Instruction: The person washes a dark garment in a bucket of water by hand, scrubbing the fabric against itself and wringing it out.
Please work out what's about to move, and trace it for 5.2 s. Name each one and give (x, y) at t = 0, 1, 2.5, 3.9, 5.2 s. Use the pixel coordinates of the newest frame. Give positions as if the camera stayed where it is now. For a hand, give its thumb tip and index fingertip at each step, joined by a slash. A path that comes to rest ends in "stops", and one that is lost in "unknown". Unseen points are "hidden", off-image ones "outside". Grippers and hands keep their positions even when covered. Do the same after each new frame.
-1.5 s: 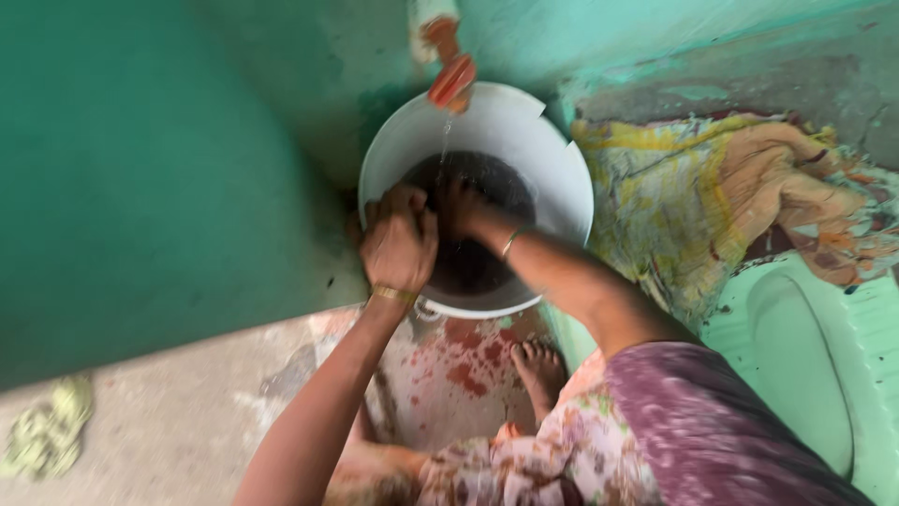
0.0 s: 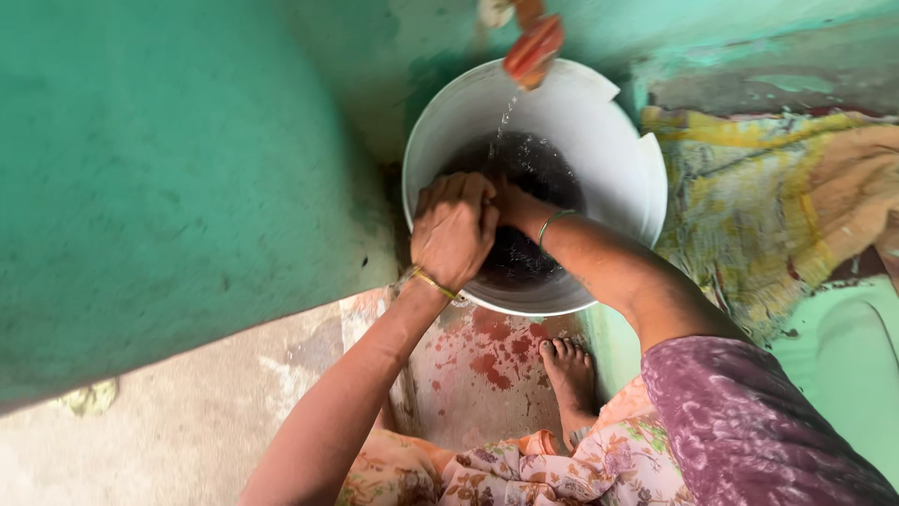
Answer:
dark purple garment: (514, 247) (513, 237) (539, 73) (564, 233) (530, 244)
left hand: (490, 204)/(486, 191) (486, 210)/(483, 196) (437, 135)/(501, 150) (566, 162)/(551, 180) (438, 197)/(429, 203)
right hand: (468, 210)/(457, 187) (446, 218)/(436, 209) outside (638, 163)/(578, 159) (668, 185)/(660, 177)

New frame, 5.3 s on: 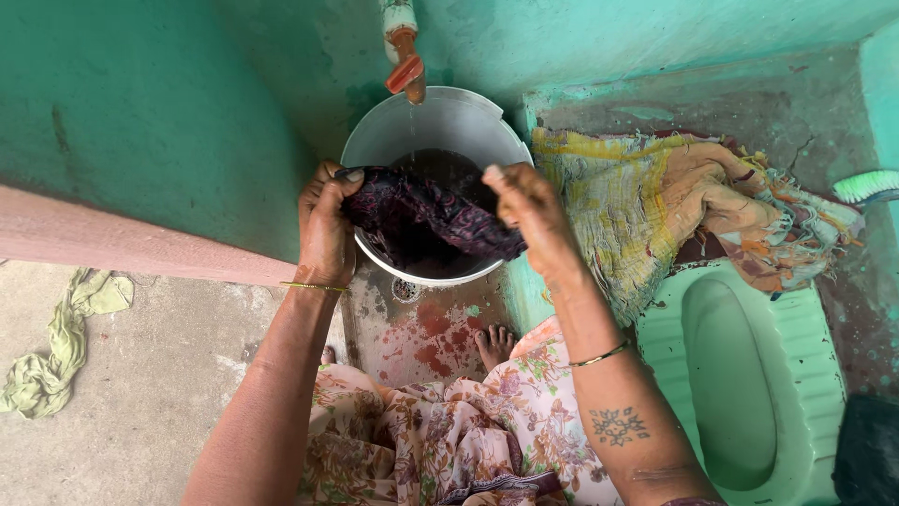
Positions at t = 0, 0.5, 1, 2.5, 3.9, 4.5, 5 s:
dark purple garment: (424, 219) (417, 200) (459, 220) (451, 206) (461, 226) (440, 240) (437, 228)
left hand: (355, 178)/(349, 187) (340, 185)/(325, 178) (398, 214)/(400, 189) (390, 178)/(384, 184) (453, 182)/(455, 203) (420, 163)/(428, 182) (420, 174)/(436, 174)
right hand: (499, 176)/(495, 180) (507, 213)/(513, 208) (532, 182)/(534, 169) (515, 166)/(514, 175) (472, 187)/(454, 207) (457, 188)/(438, 189) (436, 220)/(448, 201)

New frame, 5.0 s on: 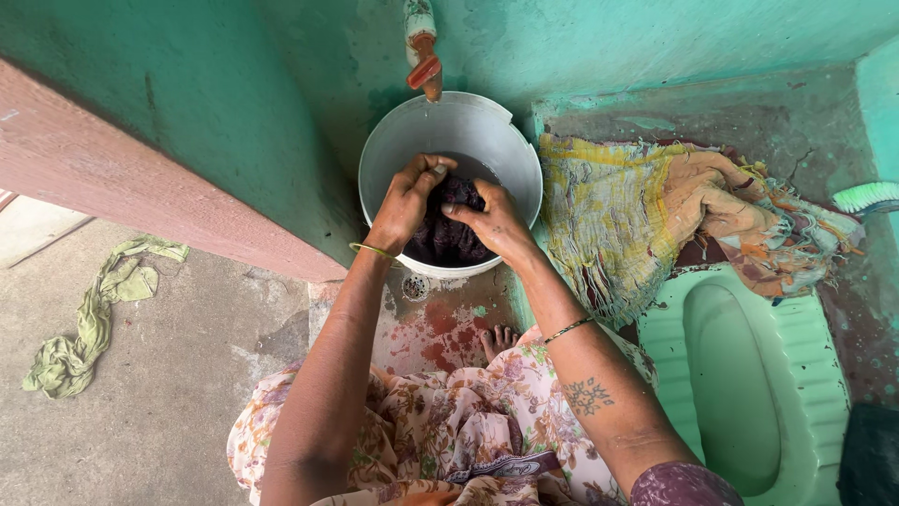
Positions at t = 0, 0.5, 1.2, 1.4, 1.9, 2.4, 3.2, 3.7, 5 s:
dark purple garment: (448, 222) (477, 212) (487, 214) (468, 222) (456, 223) (503, 217) (495, 206) (485, 216) (469, 215)
left hand: (434, 168)/(449, 169) (452, 197)/(444, 201) (497, 197)/(493, 205) (462, 179)/(461, 181) (448, 159)/(447, 171) (489, 181)/(473, 188) (457, 175)/(450, 190) (479, 191)/(476, 208) (443, 172)/(450, 167)
right hand: (447, 214)/(459, 197) (504, 161)/(497, 159) (500, 173)/(494, 197) (482, 182)/(463, 192) (452, 185)/(455, 167) (500, 181)/(495, 185) (555, 148)/(546, 143) (490, 176)/(480, 200) (462, 178)/(458, 169)

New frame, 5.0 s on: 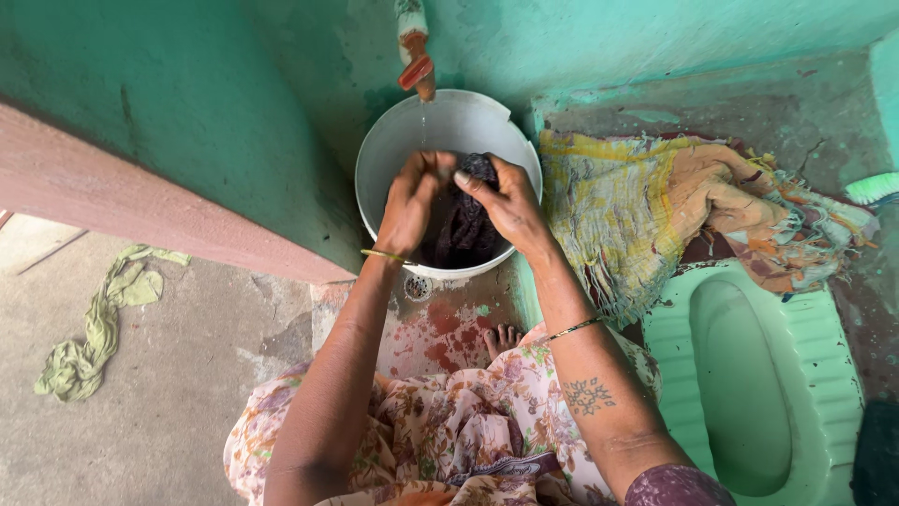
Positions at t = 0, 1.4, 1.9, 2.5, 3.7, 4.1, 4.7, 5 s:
dark purple garment: (466, 214) (466, 217) (451, 215) (482, 199) (411, 208) (458, 219) (423, 220) (439, 216)
left hand: (439, 171)/(446, 165) (466, 176)/(447, 192) (453, 172)/(442, 175) (457, 217)/(440, 214) (372, 159)/(396, 179) (446, 182)/(457, 191) (400, 147)/(415, 152) (400, 139)/(436, 171)
right hand: (458, 177)/(454, 168) (487, 153)/(473, 161) (442, 202)/(440, 178) (484, 158)/(482, 159) (413, 181)/(412, 192) (461, 163)/(463, 192) (429, 177)/(430, 185) (428, 195)/(438, 169)

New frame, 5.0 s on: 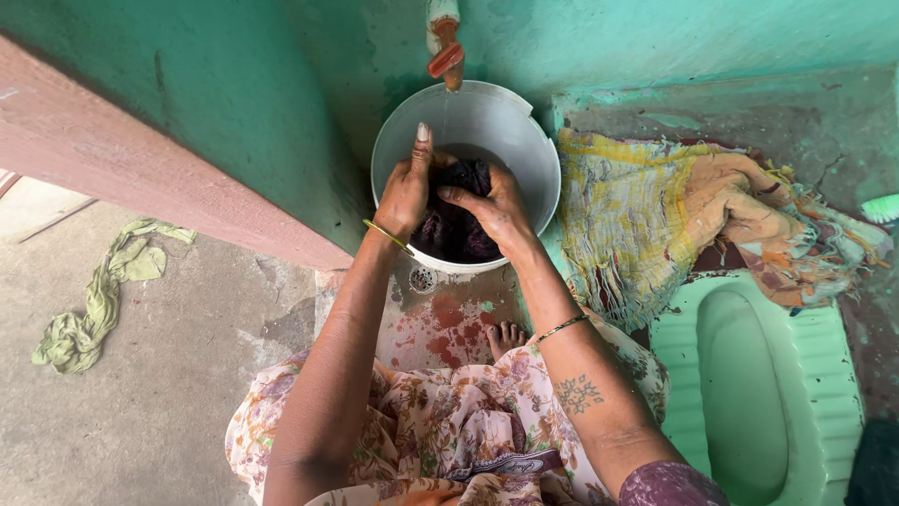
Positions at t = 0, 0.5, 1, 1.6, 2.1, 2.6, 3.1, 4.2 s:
dark purple garment: (454, 211) (484, 204) (474, 197) (489, 205) (446, 212) (450, 212) (472, 204) (452, 225)
left hand: (420, 131)/(452, 166) (460, 212)/(460, 195) (429, 159)/(432, 162) (493, 195)/(491, 195) (408, 135)/(424, 160) (411, 123)/(435, 156) (441, 171)/(443, 177) (438, 147)/(442, 152)
right hand: (444, 189)/(455, 164) (492, 158)/(489, 158) (510, 151)/(516, 148) (503, 162)/(491, 184) (460, 171)/(449, 169) (448, 191)/(449, 180) (493, 162)/(495, 173) (465, 182)/(453, 208)

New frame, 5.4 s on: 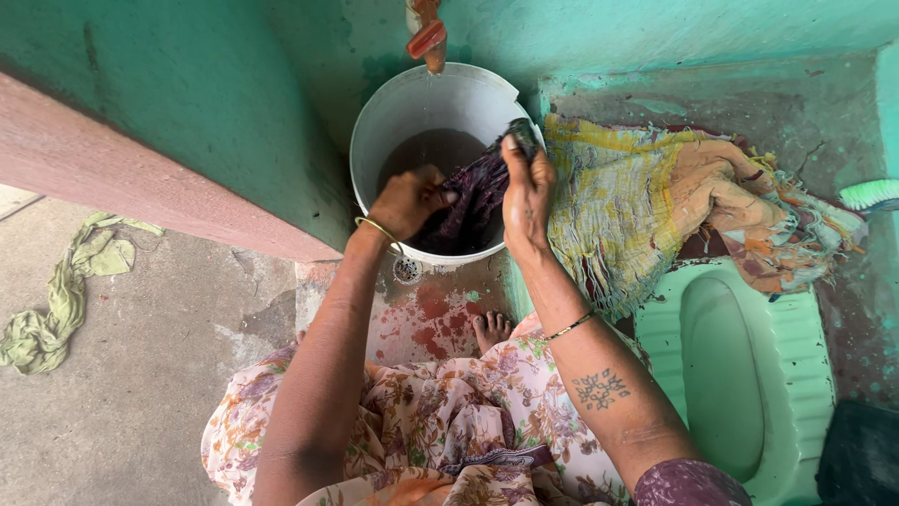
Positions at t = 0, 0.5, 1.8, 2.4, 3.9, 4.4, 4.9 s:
dark purple garment: (473, 197) (451, 190) (440, 211) (473, 187) (435, 202) (463, 182) (471, 175)
left hand: (455, 201)/(444, 188) (423, 139)/(412, 152) (425, 135)/(427, 158) (445, 156)/(436, 183) (413, 135)/(407, 158) (467, 190)/(451, 163) (446, 167)/(422, 169)
right hand: (507, 143)/(497, 149) (493, 150)/(496, 153) (428, 192)/(422, 173) (502, 140)/(499, 140) (425, 209)/(425, 176) (463, 164)/(480, 151) (499, 146)/(516, 120)

